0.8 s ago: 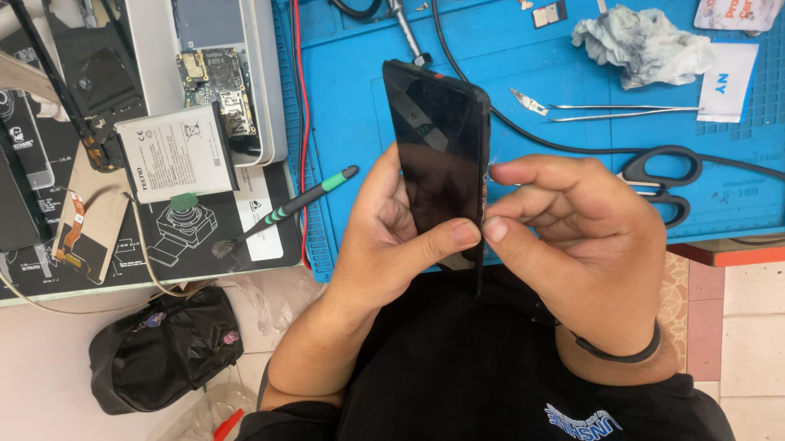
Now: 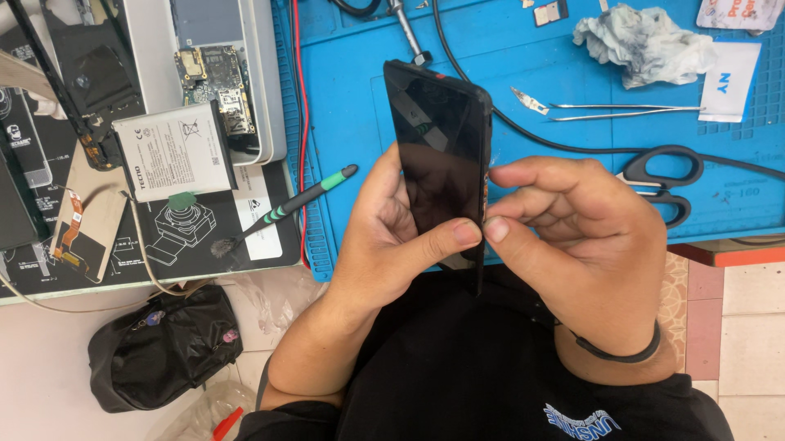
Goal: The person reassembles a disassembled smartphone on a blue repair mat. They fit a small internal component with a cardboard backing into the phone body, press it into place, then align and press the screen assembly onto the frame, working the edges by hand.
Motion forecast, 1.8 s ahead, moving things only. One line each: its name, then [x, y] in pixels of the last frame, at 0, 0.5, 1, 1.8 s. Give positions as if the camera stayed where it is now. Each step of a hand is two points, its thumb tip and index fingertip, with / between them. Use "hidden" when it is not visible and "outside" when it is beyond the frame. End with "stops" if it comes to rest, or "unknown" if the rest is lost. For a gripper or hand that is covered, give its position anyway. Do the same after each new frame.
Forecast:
black Tecno smartphone: [440, 165] [440, 164] [442, 165] [450, 129]
left hand: [471, 232]/[448, 147] [474, 229]/[451, 150] [474, 229]/[451, 150] [444, 181]/[431, 116]
right hand: [493, 220]/[507, 170] [493, 218]/[509, 169] [496, 218]/[510, 168] [466, 207]/[473, 162]

